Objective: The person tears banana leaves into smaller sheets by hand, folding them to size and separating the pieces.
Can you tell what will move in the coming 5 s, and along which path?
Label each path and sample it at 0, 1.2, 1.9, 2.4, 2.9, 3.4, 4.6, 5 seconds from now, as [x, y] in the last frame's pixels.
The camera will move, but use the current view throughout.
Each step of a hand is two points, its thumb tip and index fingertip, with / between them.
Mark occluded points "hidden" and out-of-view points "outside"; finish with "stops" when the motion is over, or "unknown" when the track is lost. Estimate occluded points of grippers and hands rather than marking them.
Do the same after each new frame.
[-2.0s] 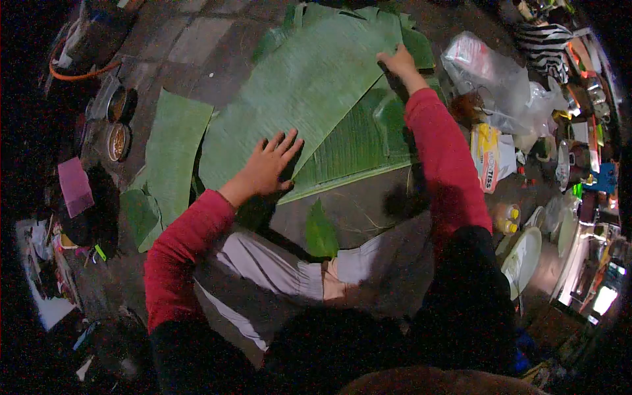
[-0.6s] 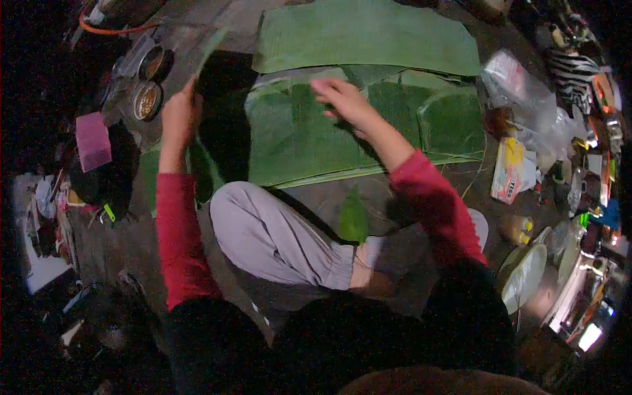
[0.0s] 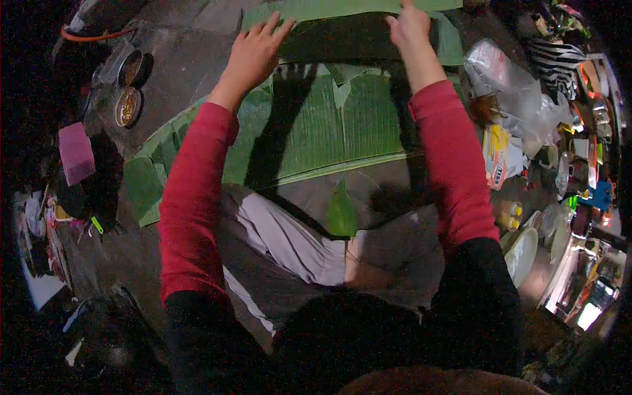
smaller pale banana leaf sheet: [336, 8] [399, 62] stops
long dark green banana leaf sheet: [380, 117] [380, 117] [380, 117] [373, 107] [373, 112] [365, 101] [423, 87] [445, 104]
broad dark green banana leaf sheet: [262, 133] [262, 133] [262, 133] [223, 156] [218, 152] [197, 156] [201, 152] [201, 152]
left hand: [272, 50]/[291, 17] [334, 159]/[344, 125] [321, 162]/[344, 139] [300, 139]/[309, 133] [289, 124]/[292, 117] [258, 105]/[263, 90] [344, 114]/[331, 62] [344, 119]/[340, 110]
right hand: outside [352, 165]/[357, 145] [354, 163]/[354, 144] [342, 146]/[336, 132] [334, 139]/[328, 130] [276, 110]/[286, 96] outside unknown

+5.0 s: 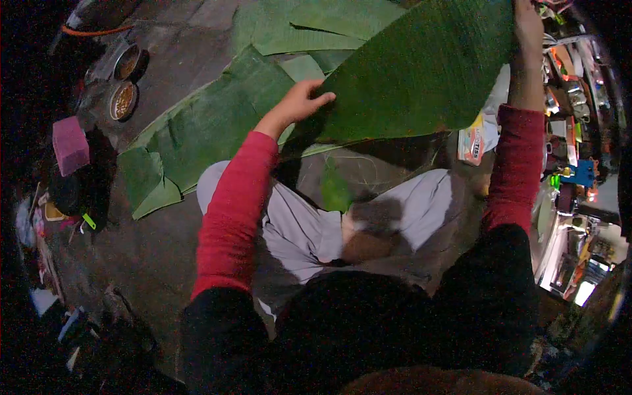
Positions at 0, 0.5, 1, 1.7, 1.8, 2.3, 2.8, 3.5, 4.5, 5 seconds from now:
long dark green banana leaf sheet: [420, 79] [371, 85] [356, 60] [337, 32] stops
broad dark green banana leaf sheet: [222, 114] [222, 114] [222, 114] [190, 127] [204, 120] [207, 105] [230, 107] [236, 103] [254, 94] [264, 90]
small square banana leaf piece: hidden hidden hidden [254, 98] [249, 92] [322, 73] [356, 99] [392, 112] [355, 118] [355, 118]
left hand: [335, 94]/[330, 89] [301, 75]/[302, 79] unknown
right hand: outside [466, 24]/[469, 26] unknown

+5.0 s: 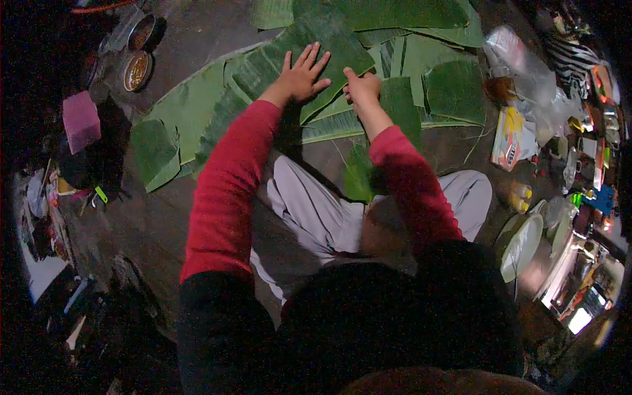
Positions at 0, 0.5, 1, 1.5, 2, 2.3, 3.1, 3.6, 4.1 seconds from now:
broad dark green banana leaf sheet: [291, 64] [325, 46] [325, 55] [324, 48] [323, 42] [323, 38] [326, 46] [329, 52] [325, 29]
tapered dark green banana leaf sheet: hidden hidden hidden hidden hidden [350, 116] [374, 144] [389, 163] [380, 127]
left hand: [329, 81]/[329, 52] [346, 72]/[356, 51] [352, 81]/[366, 63] unknown
right hand: [346, 70]/[350, 76] [386, 32]/[399, 32] [356, 99]/[362, 98] [359, 99]/[364, 99] [356, 172]/[360, 168] [414, 74]/[412, 81] [417, 136]/[426, 132] [457, 164]/[464, 165] [460, 81]/[455, 93]

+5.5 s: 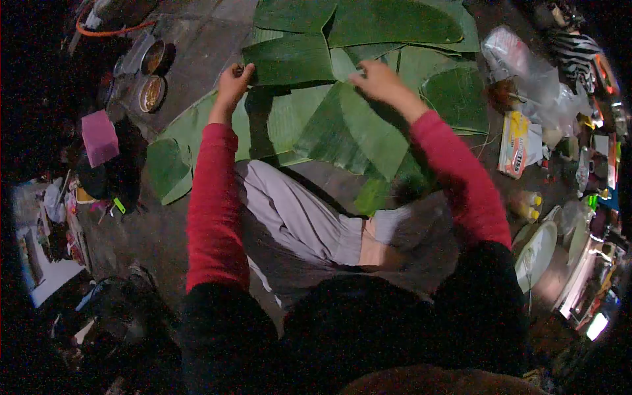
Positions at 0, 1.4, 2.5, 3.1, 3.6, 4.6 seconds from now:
broad dark green banana leaf sheet: [291, 51] [297, 60] [299, 36] [328, 26] [313, 29] [313, 29]
tapered dark green banana leaf sheet: [351, 133] [351, 133] [351, 133] [351, 133] [392, 126] [350, 87]
left hand: [252, 64]/[250, 71] [336, 84]/[333, 63] [329, 94]/[321, 62] [309, 64]/[305, 40] [360, 120]/[353, 105] [309, 70]/[302, 52]
right hand: [352, 76]/[363, 67] [336, 110]/[345, 105] [388, 71]/[394, 59] [363, 1]/[378, 4] [394, 67]/[408, 56] [427, 96]/[426, 95]

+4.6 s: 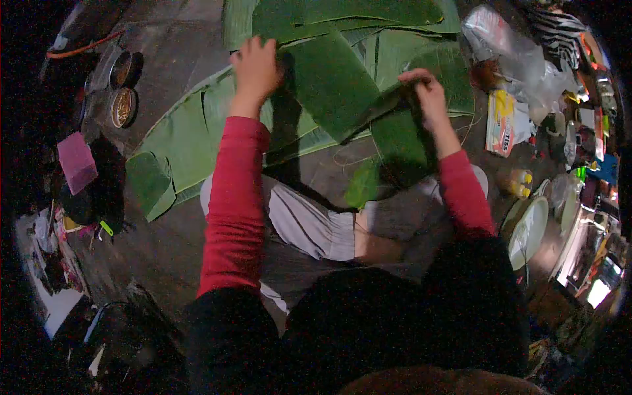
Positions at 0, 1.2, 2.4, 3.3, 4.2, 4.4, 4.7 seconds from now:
tapered dark green banana leaf sheet: [331, 84] [343, 120] [334, 122] outside outside outside hidden
left hand: [282, 64]/[273, 46] [346, 60]/[343, 38] [319, 105]/[307, 75] [222, 60]/[214, 51] [292, 56]/[276, 36] unknown
right hand: [410, 81]/[409, 80] [342, 27]/[347, 29] [360, 130]/[370, 120] outside unknown

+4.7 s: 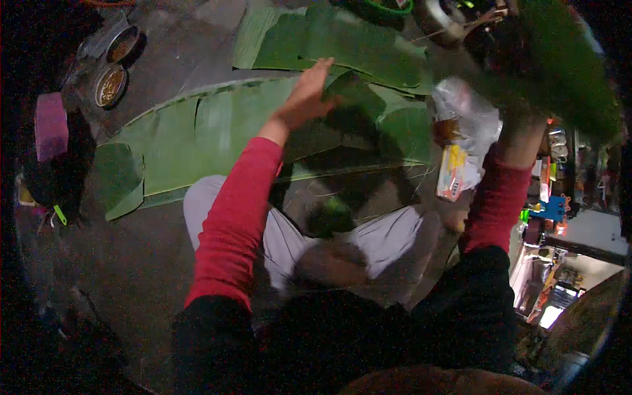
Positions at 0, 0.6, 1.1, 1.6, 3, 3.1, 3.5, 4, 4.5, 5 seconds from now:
tapered dark green banana leaf sheet: [558, 69] [476, 249] [408, 204] [381, 98] [302, 119] [297, 121] [296, 114] [294, 120] [298, 129] [342, 123]
left hand: [339, 98]/[331, 67] [366, 101]/[347, 108] [306, 56]/[286, 76] [282, 62]/[261, 76] [171, 56]/[174, 68] [167, 55]/[173, 64] [189, 56]/[193, 60] [152, 57]/[161, 45] [96, 91]/[104, 79] [98, 89]/[116, 76]
right hand: [525, 21]/[494, 7] [465, 208]/[459, 192] [430, 173]/[435, 158] [419, 43]/[424, 29] unknown

